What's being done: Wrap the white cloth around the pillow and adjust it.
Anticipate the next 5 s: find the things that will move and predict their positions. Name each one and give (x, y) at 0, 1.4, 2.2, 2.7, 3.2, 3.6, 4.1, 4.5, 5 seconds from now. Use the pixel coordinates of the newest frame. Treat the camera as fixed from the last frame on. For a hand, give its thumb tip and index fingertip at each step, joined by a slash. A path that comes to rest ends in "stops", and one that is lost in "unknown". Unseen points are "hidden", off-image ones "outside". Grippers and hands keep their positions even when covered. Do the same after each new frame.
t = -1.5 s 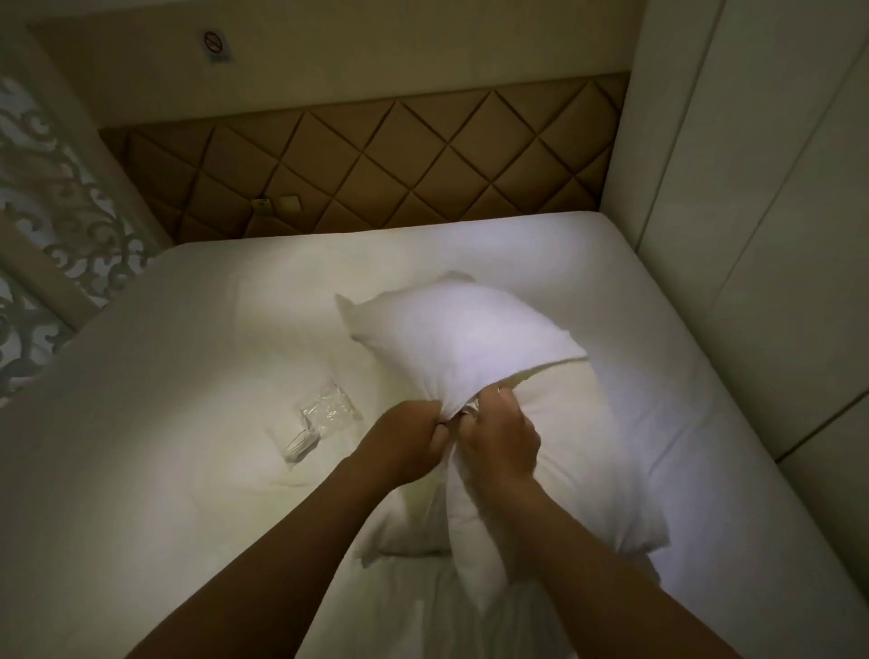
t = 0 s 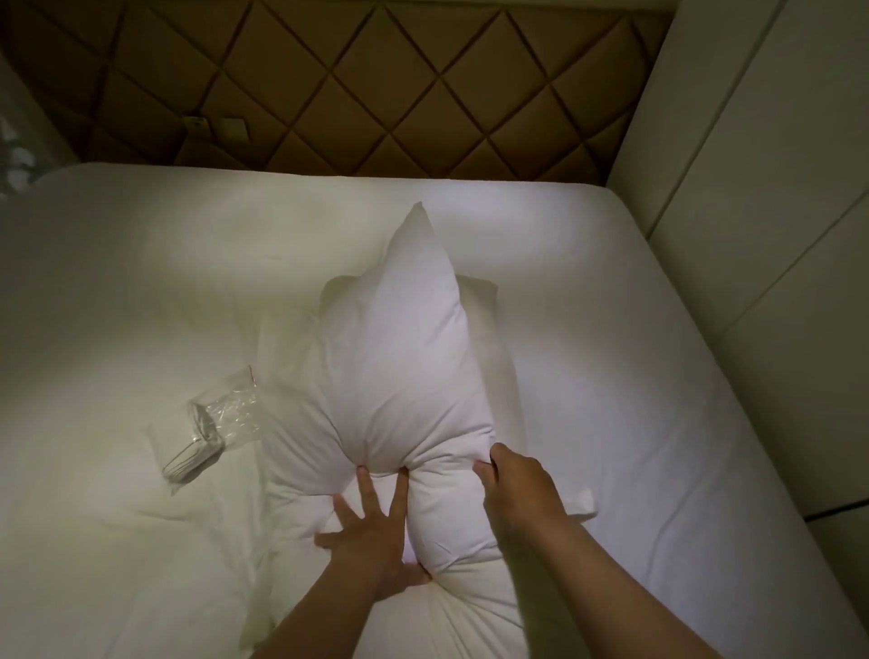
pillow in white pillowcase: (401, 455) (343, 553) (111, 610) hidden outside outside outside outside outside
left hand: (434, 570)/(397, 470) (466, 451)/(372, 351) (117, 144)/(41, 96) unknown
right hand: (480, 453)/(494, 473) outside outside unknown

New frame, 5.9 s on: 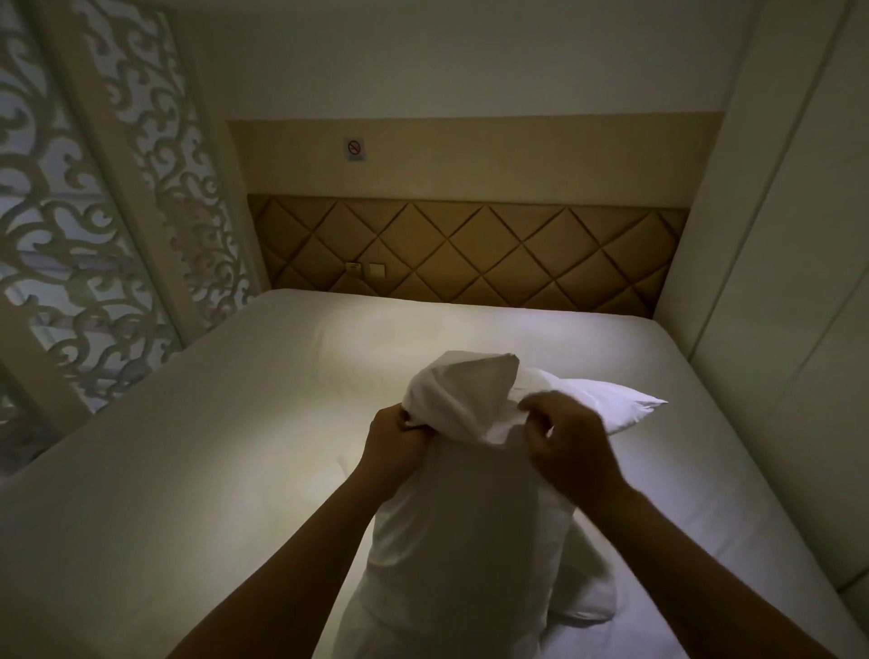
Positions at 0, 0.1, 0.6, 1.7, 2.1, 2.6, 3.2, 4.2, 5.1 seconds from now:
pillow in white pillowcase: (468, 516) (473, 518) (485, 531) (538, 437) (562, 437) (532, 454) (540, 559) (570, 523) (553, 536)
left hand: (426, 423)/(430, 430) (428, 425)/(431, 431) (450, 449)/(453, 435) (416, 428)/(415, 454) (399, 433)/(400, 455) (381, 380)/(379, 393) (463, 462)/(451, 446) (530, 348)/(544, 377) (507, 377)/(517, 406)
right hand: (529, 406)/(521, 399) (533, 385)/(534, 372) (481, 445)/(475, 414) (575, 253)/(581, 251) (637, 246)/(641, 271) (719, 328)/(719, 347) (620, 452)/(620, 470) (591, 376)/(598, 372) (587, 398)/(595, 411)

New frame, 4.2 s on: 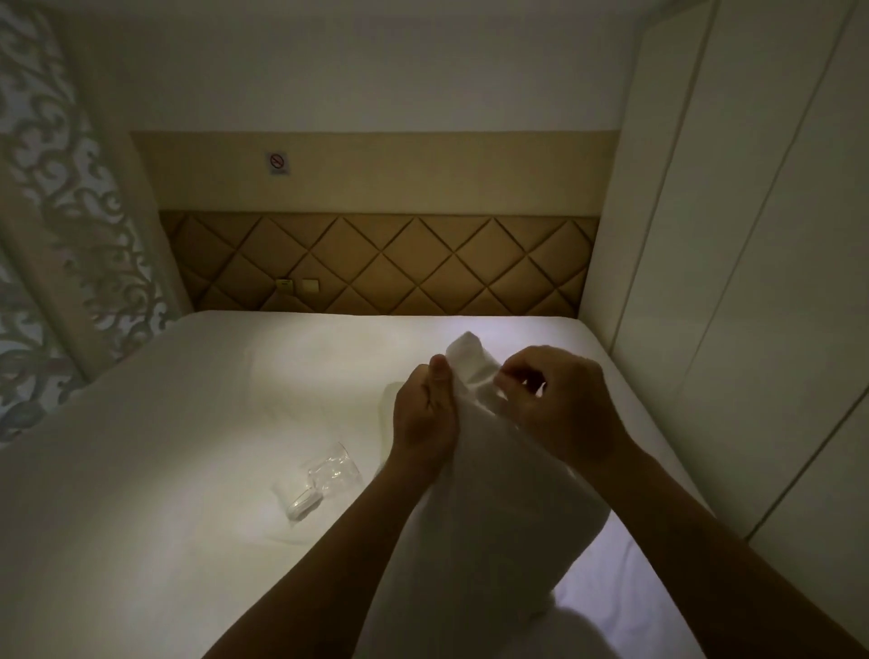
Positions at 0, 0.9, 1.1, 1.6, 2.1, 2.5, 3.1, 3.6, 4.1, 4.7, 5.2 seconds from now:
pillow in white pillowcase: (482, 523) (469, 538) (467, 555) (437, 549) (433, 549) (432, 546) (394, 532) (398, 551) (404, 546) (405, 558) (399, 548)
left hand: (437, 357)/(455, 384) (419, 387)/(429, 414) (425, 440)/(419, 472) (427, 390)/(420, 400) (428, 426)/(417, 405) (402, 411)/(389, 402) (329, 406)/(322, 394) (358, 414)/(352, 391) (364, 449)/(340, 459) (355, 484)/(346, 489) (360, 402)/(344, 407)
right hand: (494, 379)/(501, 375) (494, 400)/(502, 412) (489, 402)/(495, 411) (460, 403)/(468, 414) (445, 407)/(450, 413) (427, 410)/(431, 408) (497, 406)/(504, 414) (367, 430)/(376, 417) (408, 395)/(412, 407) (401, 398)/(401, 405) (398, 402)/(398, 407)

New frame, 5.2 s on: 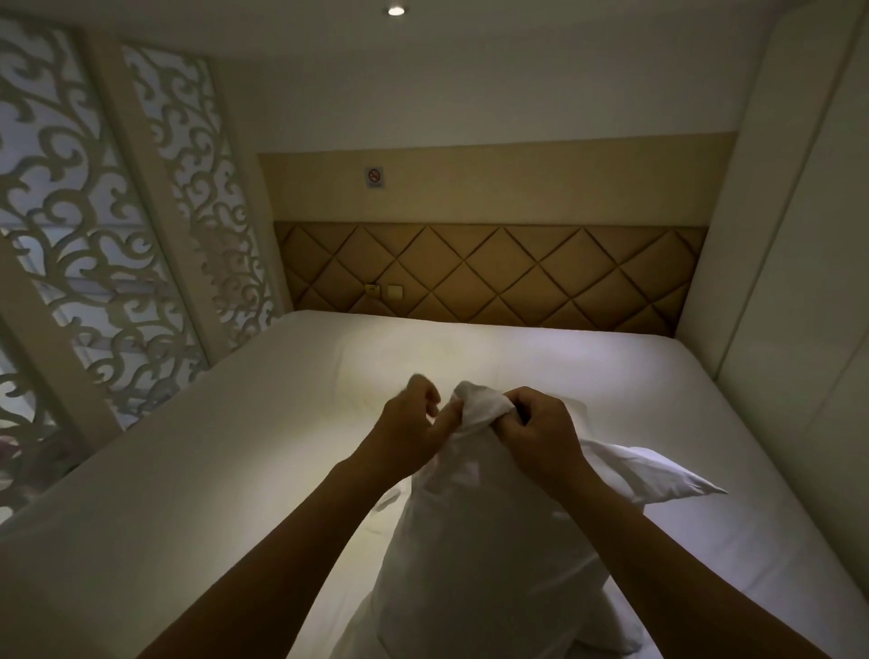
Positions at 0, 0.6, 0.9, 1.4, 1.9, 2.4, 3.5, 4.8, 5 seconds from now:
pillow in white pillowcase: (492, 546) (490, 548) (489, 548) (489, 543) (474, 526) (464, 527) (484, 552) stops
left hand: (459, 399)/(443, 402) (461, 403)/(455, 390) (463, 421)/(454, 408) (452, 400)/(449, 392) (423, 378)/(417, 383) (402, 365)/(397, 375) (429, 434)/(421, 451) (431, 407)/(433, 393) (438, 403)/(434, 396)
right hand: (494, 403)/(494, 408) (484, 404)/(485, 409) (479, 405)/(481, 414) (474, 403)/(479, 401) (458, 451)/(484, 473) (454, 510)/(473, 521) (451, 410)/(458, 417) (439, 403)/(442, 416) (447, 404)/(451, 414)

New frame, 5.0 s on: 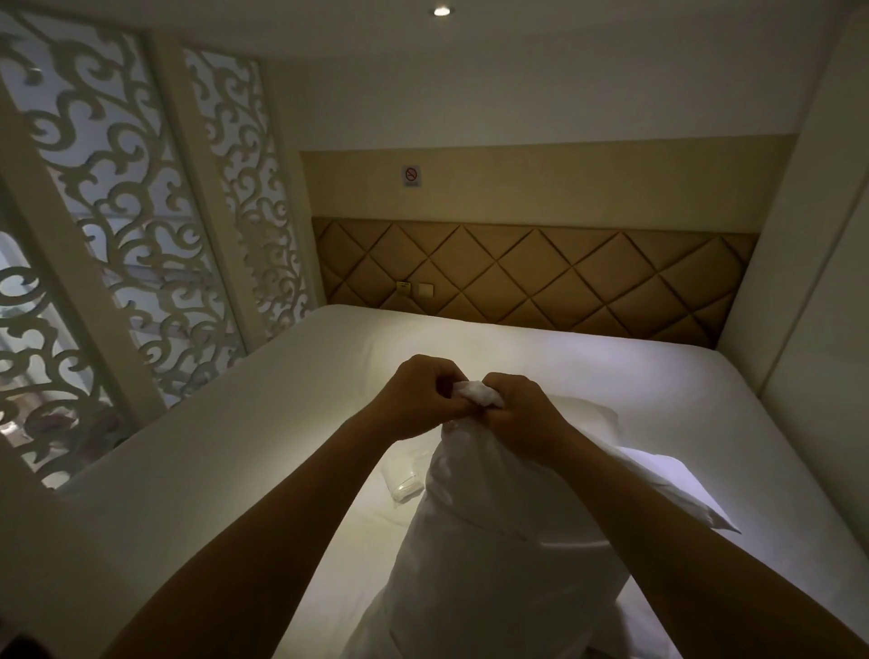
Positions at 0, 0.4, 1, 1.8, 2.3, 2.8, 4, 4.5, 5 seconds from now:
pillow in white pillowcase: (509, 541) (513, 535) (503, 509) (656, 345) (710, 343) (677, 359) (634, 384) (631, 451) (639, 476)
left hand: (471, 397)/(467, 390) (467, 370)/(462, 376) (481, 365)/(480, 353) (488, 384)/(467, 389) (489, 371)/(477, 389) (449, 360)/(445, 379) (413, 413)/(404, 415) (633, 282)/(606, 263) (724, 308)/(698, 267)
right hand: (480, 399)/(484, 409) (483, 410)/(484, 393) (512, 334)/(518, 342) (688, 70)/(701, 90) (797, 3)/(807, 48) (777, 46)/(792, 74) (717, 88)/(734, 110) (634, 217)/(637, 232) (657, 230)/(662, 245)

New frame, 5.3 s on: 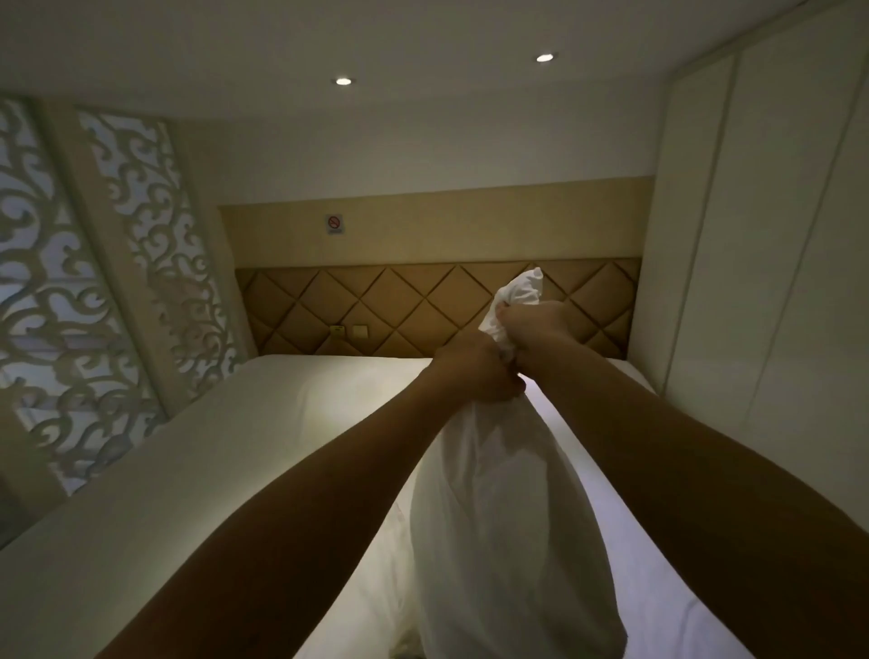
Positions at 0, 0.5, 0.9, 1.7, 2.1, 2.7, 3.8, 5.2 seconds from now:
pillow in white pillowcase: (509, 516) (456, 499) (457, 506) (458, 484) (454, 466) (419, 568) (429, 558) (431, 561)
left hand: (516, 375)/(495, 358) (448, 369)/(423, 358) (472, 376)/(434, 361) (475, 434)/(470, 404) (464, 356)/(445, 343) (471, 468)/(450, 443) (429, 424)/(431, 417) (452, 432)/(460, 442)
right hand: (487, 301)/(508, 316) (481, 444)/(495, 460) (491, 429)/(491, 452) (497, 383)/(494, 399) (493, 365)/(508, 368) (494, 448)/(483, 466) (490, 430)/(482, 447) (470, 462)/(472, 466)

